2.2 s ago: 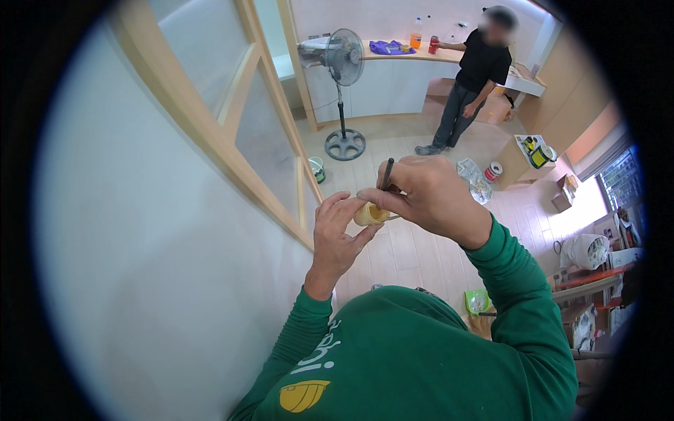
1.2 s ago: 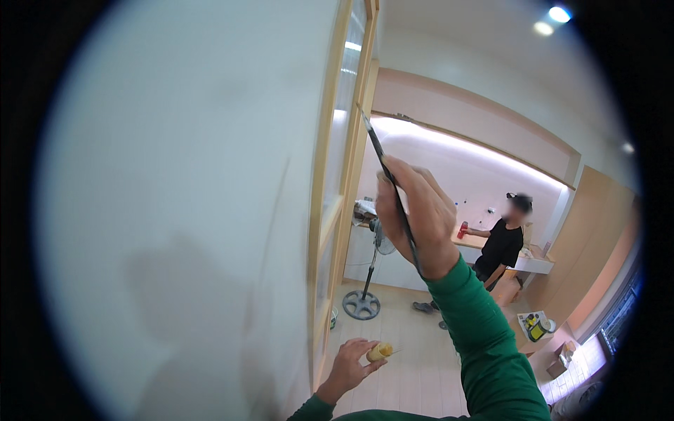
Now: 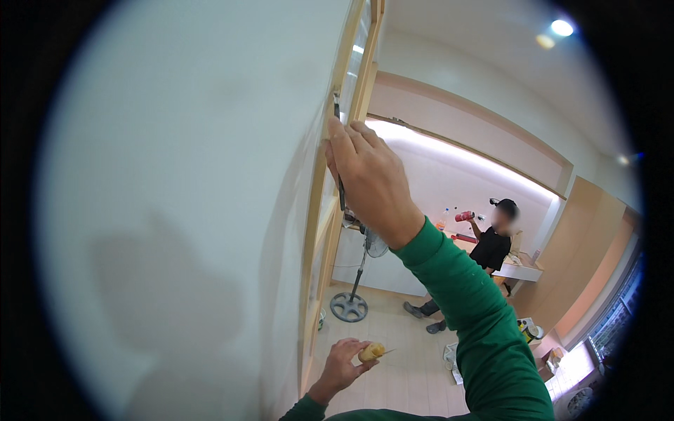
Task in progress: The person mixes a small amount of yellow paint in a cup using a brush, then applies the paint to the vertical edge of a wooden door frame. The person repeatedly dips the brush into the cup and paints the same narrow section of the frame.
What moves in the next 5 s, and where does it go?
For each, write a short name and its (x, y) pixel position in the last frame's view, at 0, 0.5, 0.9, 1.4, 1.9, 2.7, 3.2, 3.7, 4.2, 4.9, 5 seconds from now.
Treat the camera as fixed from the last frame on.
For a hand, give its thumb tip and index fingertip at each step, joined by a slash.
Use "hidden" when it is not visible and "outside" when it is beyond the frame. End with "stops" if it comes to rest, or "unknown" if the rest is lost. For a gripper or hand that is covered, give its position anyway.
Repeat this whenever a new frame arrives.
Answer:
thin black paintbrush: (339, 156) (340, 172) (340, 140) (330, 157) (326, 170) (318, 191) (318, 206) (320, 218) (334, 199) (329, 180) (324, 189)
right hand: (331, 148)/(338, 119) (328, 163)/(338, 131) (329, 138)/(340, 107) (317, 153)/(325, 125) (316, 166)/(323, 137) (311, 190)/(316, 161) (308, 205)/(316, 178) (310, 219)/(313, 191) (320, 198)/(325, 170) (317, 178)/(320, 152) (316, 189)/(318, 164)

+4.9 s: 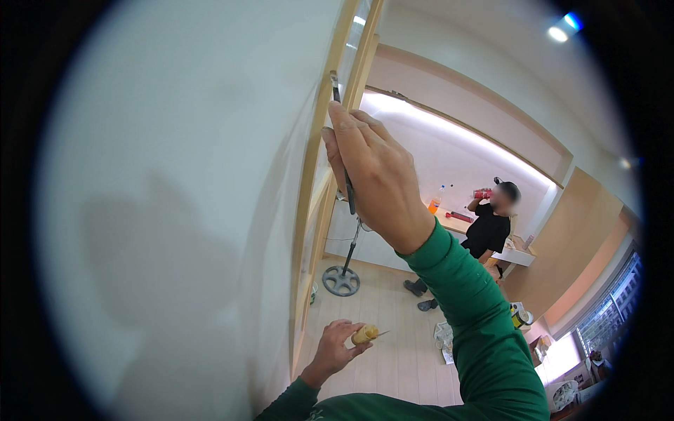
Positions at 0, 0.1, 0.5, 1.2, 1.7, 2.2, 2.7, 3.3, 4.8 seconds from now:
thin black paintbrush: (343, 144) (337, 156) (359, 100) (360, 118) (354, 145) (348, 248) (443, 298) (426, 296) (416, 315)
right hand: (328, 142)/(335, 111) (326, 155)/(331, 124) (341, 98)/(348, 70) (346, 100)/(352, 76) (336, 129)/(340, 99) (344, 255)/(342, 223) (434, 299)/(428, 299) (415, 298)/(411, 299) (401, 325)/(401, 321)

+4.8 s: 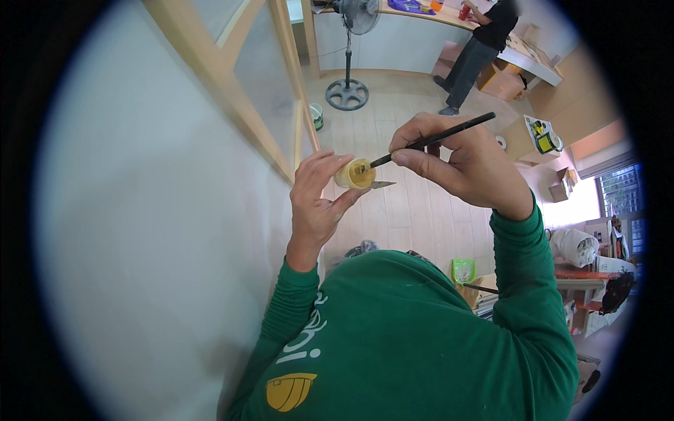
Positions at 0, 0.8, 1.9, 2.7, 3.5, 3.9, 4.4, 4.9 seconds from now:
thin black paintbrush: (427, 141) (401, 133) (423, 100) hidden hidden hidden hidden hidden
small yellow paint cup: (356, 175) (358, 170) (356, 166) (282, 147) (284, 151) stops
left hand: (366, 191)/(350, 158) (366, 187)/(351, 155) (361, 181)/(344, 153) (295, 163)/(277, 143) stops
right hand: (402, 162)/(402, 152) (385, 156)/(387, 143) (406, 105)/(414, 106) unknown

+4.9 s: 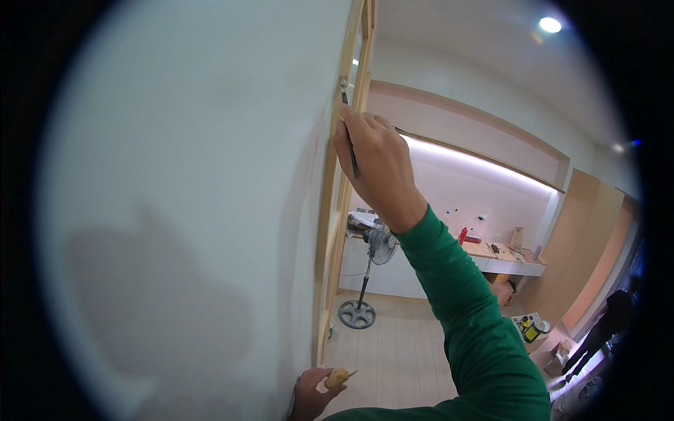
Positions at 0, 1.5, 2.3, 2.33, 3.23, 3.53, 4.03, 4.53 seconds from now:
thin black paintbrush: (349, 128) (359, 74) (355, 96) (354, 98) (353, 122) (354, 125) (351, 147) (359, 165)
right hand: (342, 127)/(345, 110) (348, 70)/(353, 61) (346, 93)/(349, 85) (345, 94)/(349, 85) (346, 119)/(349, 105) (346, 123)/(348, 107) (343, 146)/(347, 130) (350, 154)/(348, 134)

